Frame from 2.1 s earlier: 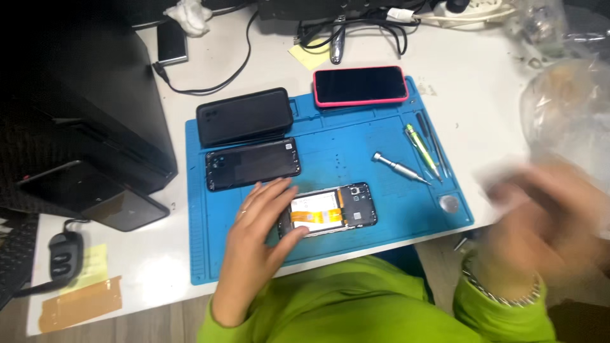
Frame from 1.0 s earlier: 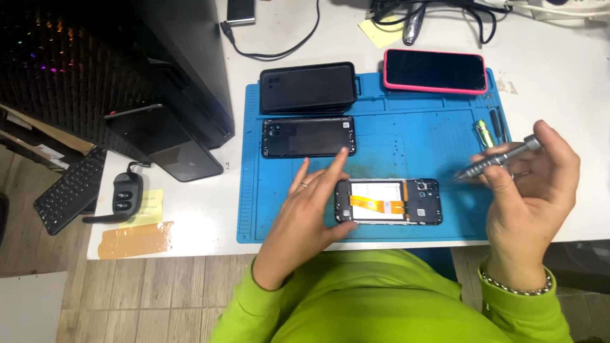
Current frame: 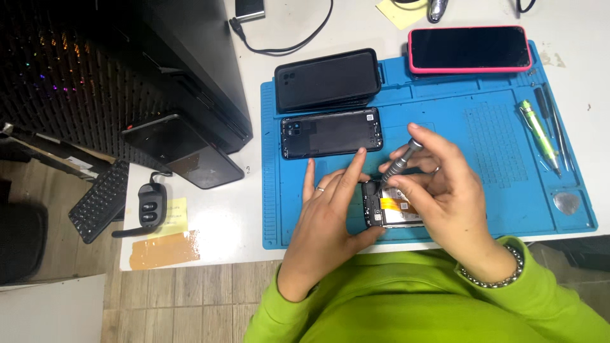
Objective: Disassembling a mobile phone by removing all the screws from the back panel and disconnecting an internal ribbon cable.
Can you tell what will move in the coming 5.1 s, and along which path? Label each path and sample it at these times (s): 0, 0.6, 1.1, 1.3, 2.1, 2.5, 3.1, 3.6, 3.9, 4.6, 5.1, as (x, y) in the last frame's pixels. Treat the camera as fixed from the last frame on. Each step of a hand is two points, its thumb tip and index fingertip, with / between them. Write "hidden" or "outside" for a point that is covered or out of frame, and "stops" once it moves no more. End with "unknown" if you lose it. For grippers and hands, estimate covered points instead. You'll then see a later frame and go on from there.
silver precision screwdriver: (397, 164) (400, 165) (400, 166) (402, 165) (415, 170) (423, 168) (418, 170) (410, 172) (393, 174) (379, 179) (372, 182)
opened phone with exposed battery: (408, 202) (409, 201) (409, 201) (411, 201) (415, 202) (415, 202) (415, 202) (415, 202) (416, 201) (417, 203) (421, 201)
left hand: (383, 232)/(362, 151) (381, 230)/(365, 155) (381, 230)/(365, 155) (379, 231)/(367, 156) (339, 181)/(340, 169) (322, 181)/(327, 159) (319, 186)/(328, 159) (329, 190)/(337, 168) (380, 231)/(371, 170) (379, 234)/(366, 168) (380, 234)/(358, 160)
right hand: (393, 182)/(412, 128) (394, 181)/(412, 132) (393, 181)/(410, 132) (395, 181)/(415, 131) (406, 187)/(440, 137) (411, 184)/(445, 134) (406, 185)/(439, 135) (401, 186)/(424, 137) (389, 189)/(403, 139) (377, 193)/(386, 145) (369, 192)/(363, 154)

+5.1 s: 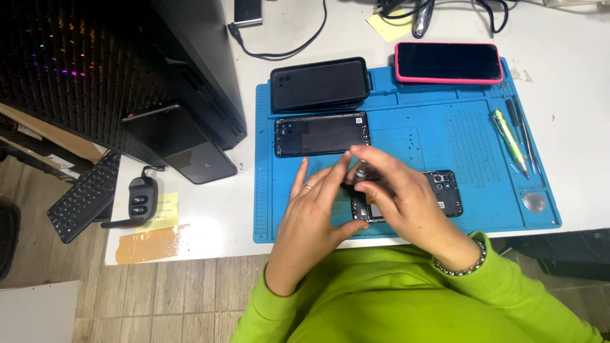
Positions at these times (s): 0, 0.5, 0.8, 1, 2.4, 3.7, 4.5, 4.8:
silver precision screwdriver: (361, 174) (361, 179) (362, 176) (365, 171) (364, 172) (376, 170) (380, 172) (386, 169)
left hand: (368, 228)/(348, 156) (370, 229)/(347, 153) (370, 230)/(348, 155) (369, 230)/(348, 155) (369, 229)/(348, 155) (358, 206)/(351, 175) (324, 179)/(321, 168) (311, 179)/(316, 168)
right hand: (358, 186)/(353, 151) (370, 186)/(360, 152) (368, 185)/(360, 150) (358, 188)/(365, 148) (358, 190)/(359, 149) (372, 186)/(396, 137) (374, 189)/(400, 140) (379, 184)/(406, 136)

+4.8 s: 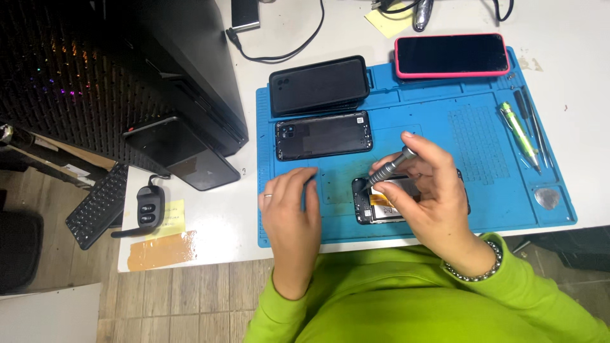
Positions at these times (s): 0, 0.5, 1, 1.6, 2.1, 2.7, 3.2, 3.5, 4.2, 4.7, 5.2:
silver precision screwdriver: (385, 171) (378, 173) (373, 178) (371, 180) (363, 188) (360, 192) (361, 188) (363, 186) (365, 184) (364, 193) (365, 191)
left hand: (310, 183)/(315, 171) (352, 217)/(350, 176) (365, 226)/(353, 182) (365, 225)/(354, 183) (365, 225)/(354, 185) (365, 225)/(356, 183) (365, 226)/(354, 184) (366, 226)/(357, 181) (370, 229)/(358, 180) (366, 230)/(357, 181) (348, 210)/(350, 191)
right hand: (379, 187)/(404, 138) (372, 191)/(388, 140) (367, 198)/(379, 147) (366, 200)/(377, 152) (369, 199)/(359, 164) (353, 207)/(351, 166) (360, 200)/(351, 165) (362, 199)/(356, 162) (362, 201)/(362, 158) (357, 214)/(358, 171) (377, 198)/(360, 167)

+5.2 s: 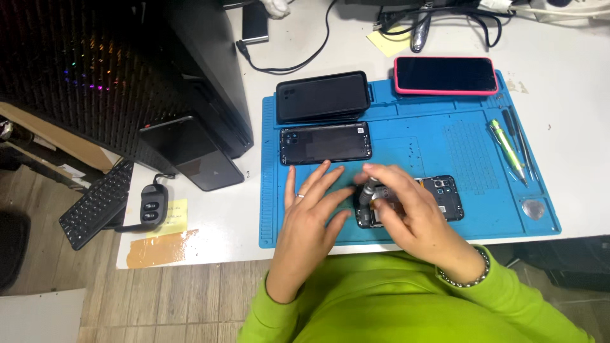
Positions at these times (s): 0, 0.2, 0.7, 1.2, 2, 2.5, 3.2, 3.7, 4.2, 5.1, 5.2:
silver precision screwdriver: (367, 191) (367, 189) (368, 189) (375, 185) (375, 186) (373, 189) (405, 175) (403, 176) (396, 175) (392, 199) (389, 199)
left hand: (349, 211)/(352, 193) (339, 203)/(350, 192) (335, 203)/(349, 193) (337, 203)/(345, 193) (346, 210)/(350, 202) (355, 213)/(349, 213) (327, 186)/(330, 175) (351, 201)/(348, 188) (310, 198)/(322, 194) (365, 225)/(361, 195) (365, 225)/(360, 196)
right hand: (378, 199)/(363, 169) (382, 194)/(365, 165) (368, 206)/(368, 158) (375, 198)/(381, 151) (374, 198)/(380, 153) (372, 204)/(385, 160) (396, 192)/(433, 147) (389, 188)/(418, 143) (388, 188)/(409, 141) (386, 212)/(398, 172) (384, 212)/(395, 174)

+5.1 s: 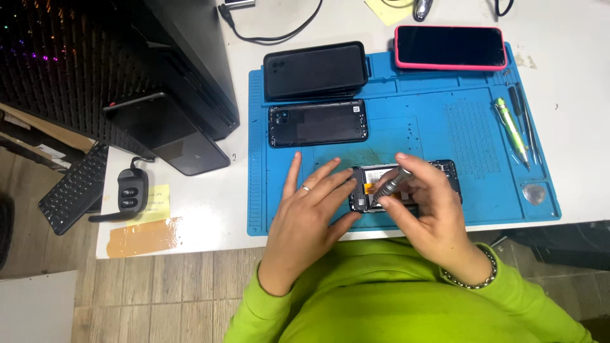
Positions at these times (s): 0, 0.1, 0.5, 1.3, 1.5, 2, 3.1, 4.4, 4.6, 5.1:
silver precision screwdriver: (390, 187) (387, 187) (385, 187) (376, 194) (373, 197) (376, 193) (375, 196) (375, 195) (377, 195) (383, 188)
right hand: (382, 200)/(397, 157) (381, 200)/(394, 160) (381, 201)/(393, 159) (369, 212)/(367, 172) (380, 203)/(367, 171) (371, 204)/(372, 166) (380, 206)/(373, 171) (381, 204)/(377, 167) (376, 206)/(379, 165) (381, 202)/(393, 157)

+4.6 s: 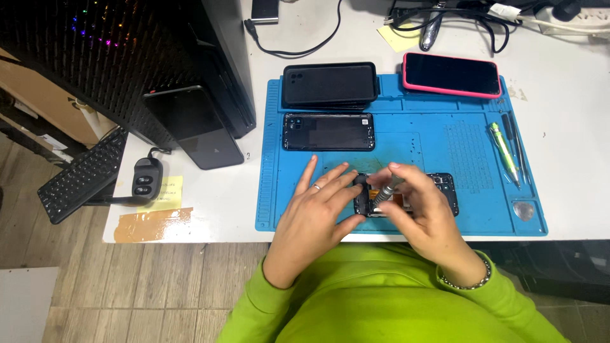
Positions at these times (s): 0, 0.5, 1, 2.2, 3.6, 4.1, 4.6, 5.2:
right hand: (382, 206)/(389, 167) (388, 202)/(401, 161) (389, 203)/(398, 167) (381, 209)/(388, 169) (390, 211)/(393, 175) (385, 210)/(391, 174) (389, 209)/(394, 168) (391, 209)/(395, 170)

